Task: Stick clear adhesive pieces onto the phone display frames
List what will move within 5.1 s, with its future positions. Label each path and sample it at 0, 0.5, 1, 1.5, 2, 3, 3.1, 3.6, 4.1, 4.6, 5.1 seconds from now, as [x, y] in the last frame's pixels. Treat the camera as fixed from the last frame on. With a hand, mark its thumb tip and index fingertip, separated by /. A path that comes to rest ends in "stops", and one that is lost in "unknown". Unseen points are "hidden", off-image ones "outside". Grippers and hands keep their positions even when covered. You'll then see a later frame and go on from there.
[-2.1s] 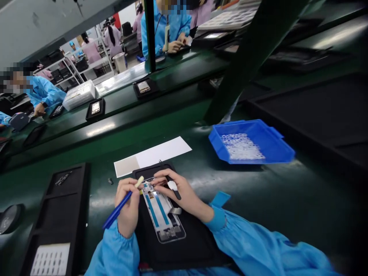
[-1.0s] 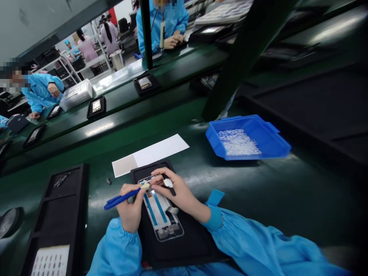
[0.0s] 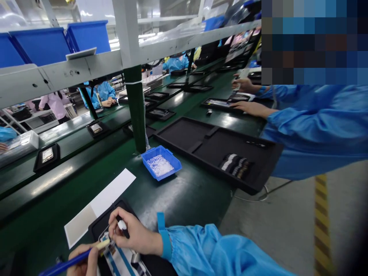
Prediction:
blue pen-shaped tool: [75, 260] [65, 266] [72, 251] [83, 250] [95, 237] [107, 229] [105, 231] [121, 247] [123, 243] [99, 219] [101, 217]
black tweezers with white pad: [122, 226] [169, 157] [141, 197] [123, 226] [123, 226] [125, 228] [125, 228] [125, 224] [126, 222] [105, 189] [100, 191]
left hand: [95, 240]/[89, 245] [89, 247]/[82, 251] [90, 237]/[82, 243] [98, 239]/[94, 241] [107, 231]/[106, 231] [113, 228]/[113, 228] [111, 228]/[111, 229] [107, 255]/[113, 237] [110, 254]/[117, 237] [98, 221]/[98, 213] [99, 222]/[98, 214]
right hand: [113, 242]/[112, 225] [156, 157]/[161, 152] [135, 193]/[130, 191] [126, 225]/[114, 228] [126, 226]/[115, 227] [125, 226]/[116, 226] [127, 226]/[115, 227] [122, 227]/[116, 227] [126, 214]/[116, 218] [96, 193]/[97, 196] [94, 198]/[98, 197]

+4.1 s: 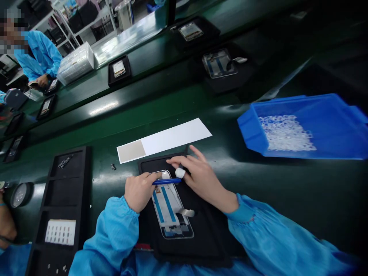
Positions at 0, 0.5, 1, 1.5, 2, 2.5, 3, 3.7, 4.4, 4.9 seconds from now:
blue pen-shaped tool: [165, 182] [145, 154] [147, 153] [140, 152] [153, 160] [156, 162] [161, 164] [164, 163] [159, 162] [154, 235]
black tweezers with white pad: [180, 172] [161, 130] [153, 131] [180, 130] [186, 165] [185, 166] [185, 166] [185, 170] [184, 171] [206, 164]
left hand: [151, 183]/[160, 175] [144, 155]/[144, 149] [145, 157]/[145, 149] [138, 154]/[139, 148] [156, 168]/[157, 171] [156, 170]/[157, 173] [158, 171]/[158, 172] [158, 170]/[157, 171] [156, 169]/[156, 170] [161, 242]/[146, 206]
right hand: [183, 166]/[169, 164] [150, 131]/[149, 135] [144, 134]/[148, 136] [163, 126]/[172, 132] [166, 165]/[173, 171] [168, 165]/[173, 172] [168, 165]/[173, 172] [169, 168]/[174, 175] [171, 167]/[176, 173] [185, 155]/[183, 154]

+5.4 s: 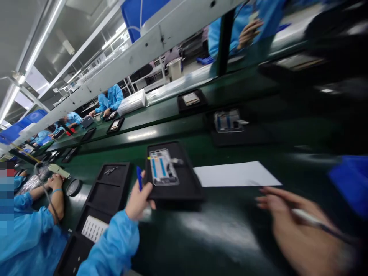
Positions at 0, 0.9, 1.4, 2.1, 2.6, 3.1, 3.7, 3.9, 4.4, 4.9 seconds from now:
blue pen-shaped tool: [140, 180] [225, 139] [176, 168] outside [150, 188] [151, 188] [175, 207] [187, 218] [157, 208] [163, 197]
black tweezers with white pad: [261, 206] [240, 198] [280, 193] [240, 203] [241, 205] [241, 205] [222, 209] [228, 209] [227, 213] [225, 215]
black tray with phone display frame: [167, 170] [147, 137] stops
black tray with phone display frame: [229, 123] [249, 112] [284, 151] [214, 234] [219, 251] stops
left hand: [152, 181]/[145, 172] [220, 145]/[219, 140] [194, 178]/[184, 168] [197, 271]/[209, 258] [152, 189]/[153, 187] [148, 188]/[150, 185] [190, 199]/[186, 193] [198, 207]/[200, 198] [163, 203]/[180, 209] [178, 200]/[173, 197]

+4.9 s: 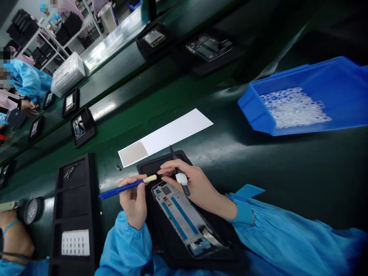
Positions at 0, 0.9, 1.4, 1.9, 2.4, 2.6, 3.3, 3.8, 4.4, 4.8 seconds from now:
blue pen-shaped tool: [127, 187] [148, 199] [134, 181] [129, 189] [146, 205] [137, 194] [132, 181] [145, 190] [154, 189] [159, 192]
black tweezers with white pad: [181, 177] [180, 174] [177, 171] [180, 172] [178, 174] [178, 173] [356, 92] [178, 179] [181, 180] [181, 180]
left hand: [141, 182]/[136, 182] [158, 187]/[155, 189] [147, 176]/[140, 178] [144, 180]/[137, 182] [158, 188]/[156, 191] [151, 185]/[145, 186] [145, 179]/[136, 177] [156, 188]/[154, 185] [164, 186]/[162, 182] [167, 187]/[166, 183]
right hand: [164, 176]/[161, 168] [164, 173]/[162, 165] [164, 176]/[160, 166] [164, 177]/[162, 165] [164, 174]/[162, 165] [166, 176]/[163, 167] [324, 91]/[324, 80] [183, 176]/[166, 177] [184, 177]/[168, 178] [182, 176]/[168, 178]

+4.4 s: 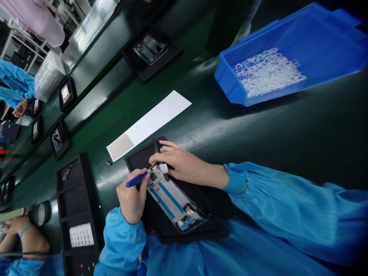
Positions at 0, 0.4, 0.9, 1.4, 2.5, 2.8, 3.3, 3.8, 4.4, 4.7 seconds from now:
blue pen-shaped tool: [138, 179] [142, 181] [147, 184] [114, 191] [146, 172] [141, 150] [142, 150] [136, 163] [150, 162] [150, 163]
black tweezers with white pad: [163, 166] [163, 167] [163, 166] [162, 165] [159, 132] [138, 122] [136, 124] [174, 153] [172, 157] [172, 156]
left hand: [147, 175]/[145, 172] [149, 175]/[148, 172] [151, 176]/[151, 173] [126, 181]/[130, 182] [136, 166]/[139, 155] [137, 152]/[135, 143] [139, 154]/[136, 143] [139, 162]/[144, 165] [151, 166]/[152, 170] [152, 166]/[151, 171]
right hand: [166, 163]/[151, 166] [165, 163]/[151, 167] [164, 163]/[152, 167] [166, 162]/[153, 165] [146, 136]/[144, 139] [129, 127]/[132, 130] [129, 130]/[133, 130] [153, 157]/[165, 159] [158, 161]/[165, 165] [158, 160]/[165, 165]

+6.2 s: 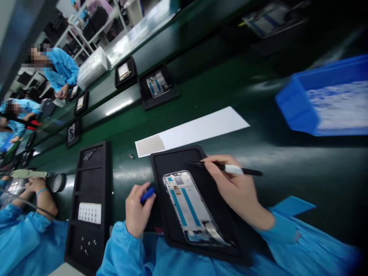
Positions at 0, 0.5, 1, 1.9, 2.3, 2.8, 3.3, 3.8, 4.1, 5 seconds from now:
blue pen-shaped tool: [147, 195] [133, 203] [95, 135] [151, 133] [139, 148] [128, 160] [129, 166] [120, 169] [108, 172] [161, 182]
black tweezers with white pad: [231, 169] [221, 162] [212, 156] [220, 150] [238, 142] [211, 153] [212, 152] [211, 153] [219, 156] [197, 156]
black tray with phone display frame: [190, 209] [174, 187] [108, 120] [98, 122] stops
black tray with phone display frame: [158, 85] [158, 85] [158, 85] [163, 102] [176, 141] [193, 193] stops
left hand: [154, 194]/[154, 184] [147, 200]/[140, 180] [106, 131]/[104, 130] [144, 138]/[148, 132] unknown

